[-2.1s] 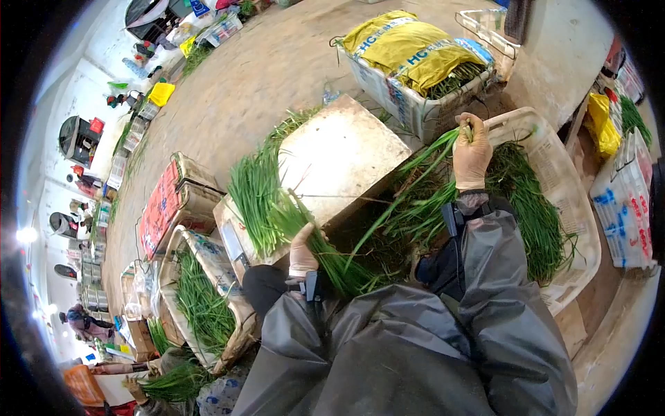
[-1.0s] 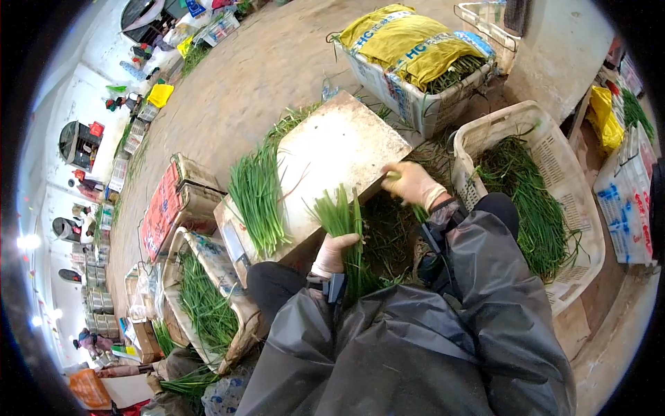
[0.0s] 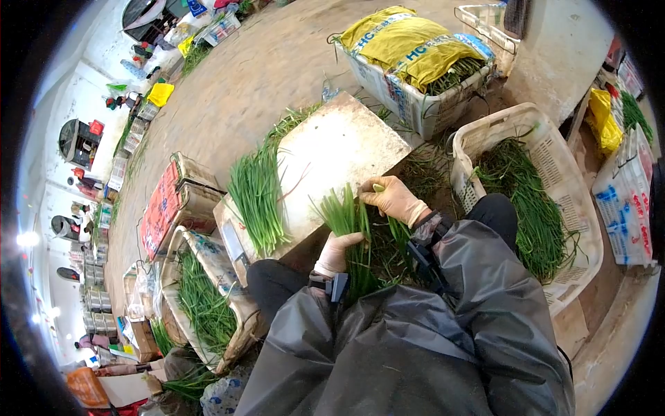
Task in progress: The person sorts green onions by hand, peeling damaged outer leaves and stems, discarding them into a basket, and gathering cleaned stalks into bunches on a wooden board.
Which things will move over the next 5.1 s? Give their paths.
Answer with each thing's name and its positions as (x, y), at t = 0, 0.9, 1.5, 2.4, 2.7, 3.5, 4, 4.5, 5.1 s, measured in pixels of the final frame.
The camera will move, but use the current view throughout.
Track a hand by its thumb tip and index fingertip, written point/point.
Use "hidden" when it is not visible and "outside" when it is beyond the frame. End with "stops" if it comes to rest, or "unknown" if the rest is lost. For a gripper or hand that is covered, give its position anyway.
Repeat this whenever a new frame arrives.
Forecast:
bunch of unsorted green onions: (352, 237) (335, 239) (362, 228) (344, 225) (338, 219) (346, 242) (354, 234) (348, 239) (358, 238)
bunch of cleaned green onions: (398, 229) (395, 229) (400, 235) (391, 235) (385, 237) (397, 229) (395, 230) (395, 220) (394, 230)
left hand: (360, 234)/(363, 224) (335, 224)/(339, 219) (377, 234)/(371, 217) (362, 228)/(360, 213) (357, 222)/(354, 212) (353, 231)/(352, 213) (359, 227)/(363, 213) (341, 219)/(345, 215) (363, 227)/(368, 217)
right hand: (360, 196)/(359, 191) (366, 191)/(366, 194) (370, 184)/(370, 190) (363, 193)/(364, 204) (357, 204)/(358, 216) (362, 194)/(364, 192) (365, 198)/(363, 195) (382, 171)/(379, 173) (364, 188)/(367, 187)

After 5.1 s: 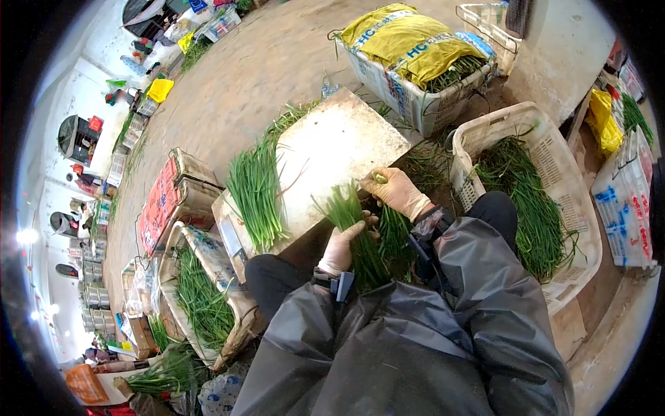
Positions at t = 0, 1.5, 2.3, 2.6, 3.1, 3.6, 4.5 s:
bunch of unsorted green onions: (356, 234) (350, 228) (342, 221) (348, 225) (345, 224) (340, 223) (338, 223)
bunch of cleaned green onions: (393, 227) (392, 230) (384, 232) (385, 232) (388, 231) (386, 229) (392, 207)
left hand: (362, 223)/(367, 213) (364, 230)/(364, 219) (353, 225)/(358, 215) (366, 229)/(364, 212) (358, 226)/(357, 208) (357, 227)/(353, 215) (345, 217)/(350, 212)
right hand: (363, 184)/(366, 183) (359, 203)/(364, 195) (360, 196)/(361, 191) (359, 197)/(360, 191) (361, 203)/(357, 195) (366, 195)/(362, 193) (400, 146)/(404, 145)

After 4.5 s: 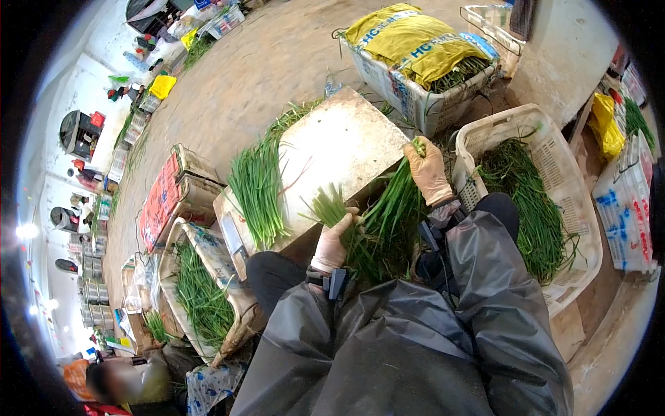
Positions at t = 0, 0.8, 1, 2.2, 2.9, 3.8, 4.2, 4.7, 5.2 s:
bunch of unsorted green onions: (341, 222) (354, 224) (360, 226) (342, 241) (333, 250) (337, 246) (331, 249) (344, 242) (343, 244)
bunch of cleaned green onions: (395, 206) (388, 234) (386, 240) (379, 232) (377, 257) (385, 249) (409, 235) (381, 251) (408, 238)
left hand: (348, 216)/(353, 211) (372, 227)/(372, 217) (379, 231)/(380, 215) (347, 234)/(349, 224) (348, 248)/(347, 238) (349, 243)/(345, 241) (332, 243)/(331, 242) (358, 244)/(355, 240) (355, 243)/(348, 243)
right hand: (404, 145)/(408, 144) (356, 209)/(355, 196) (354, 213)/(355, 196) (367, 185)/(366, 186) (342, 231)/(341, 225) (365, 220)/(369, 214) (393, 187)/(398, 179) (354, 228)/(362, 221) (394, 182)/(400, 175)

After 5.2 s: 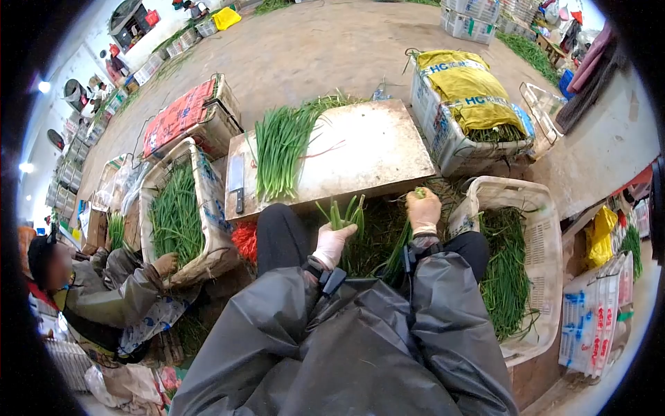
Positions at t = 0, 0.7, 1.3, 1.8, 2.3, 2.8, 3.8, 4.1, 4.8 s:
bunch of unsorted green onions: (345, 223) (338, 222) (341, 220) (332, 215) (333, 213) (347, 218) (344, 211) (350, 214) (345, 221)
bunch of cleaned green onions: (401, 244) (386, 243) (380, 246) (373, 246) (381, 243) (376, 237) (380, 231) (374, 237) (371, 239)
left hand: (356, 227)/(350, 224) (349, 217)/(352, 220) (360, 223)/(359, 220) (352, 217)/(350, 218) (350, 216)/(349, 219) (361, 229)/(360, 224) (352, 224)/(349, 215) (361, 233)/(360, 224) (358, 240)/(364, 224)
right hand: (411, 191)/(416, 189) (368, 217)/(369, 212) (363, 228)/(364, 224) (364, 229)/(369, 222) (365, 220)/(369, 215) (363, 211)/(365, 208) (368, 198)/(367, 196) (359, 205)/(356, 199) (359, 214)/(356, 208)

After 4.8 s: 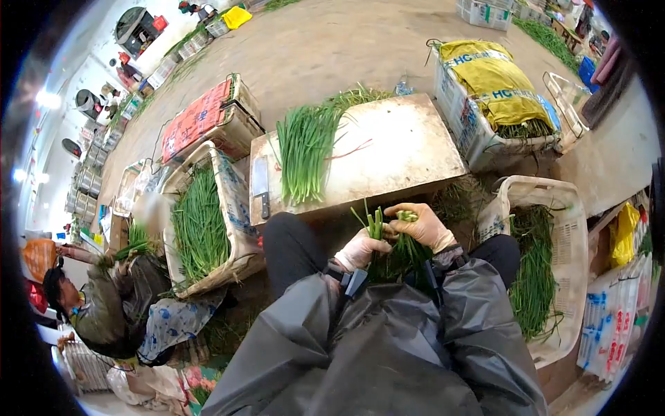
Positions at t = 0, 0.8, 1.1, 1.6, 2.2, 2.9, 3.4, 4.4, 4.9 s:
bunch of unsorted green onions: (375, 229) (366, 215) (385, 219) (386, 215) (379, 220) hidden hidden hidden hidden
bunch of cleaned green onions: (403, 250) (428, 238) (405, 247) (408, 244) (403, 246) (401, 245) (445, 209) (440, 208) (425, 144)
left hand: (389, 249)/(395, 231) (376, 221)/(380, 220) (391, 229)/(392, 221) (389, 224)/(394, 224) (385, 226)/(388, 219) (386, 229)/(390, 224) (374, 254)/(370, 255) (421, 225)/(461, 248) (396, 169)/(431, 182)
right hand: (391, 224)/(388, 217) (432, 191)/(439, 188) (386, 224)/(389, 221) (394, 211)/(395, 210) (396, 212)/(392, 207) (387, 218)/(386, 209) (511, 169)/(509, 167) (456, 194)/(458, 191) (384, 222)/(387, 216)

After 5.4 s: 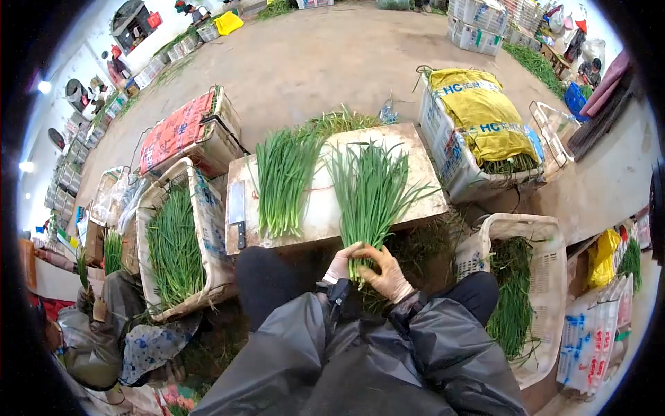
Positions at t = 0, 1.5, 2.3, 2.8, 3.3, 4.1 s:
left hand: (357, 243)/(366, 244) (370, 257)/(365, 243) (374, 259)/(374, 245) (384, 256)/(379, 242) (373, 250)/(379, 246) (381, 256)/(379, 245)
right hand: (359, 272)/(358, 255) (371, 229)/(366, 231) (383, 220)/(395, 223) (373, 232)/(379, 231) (381, 232)/(382, 231) (381, 240)/(375, 247)

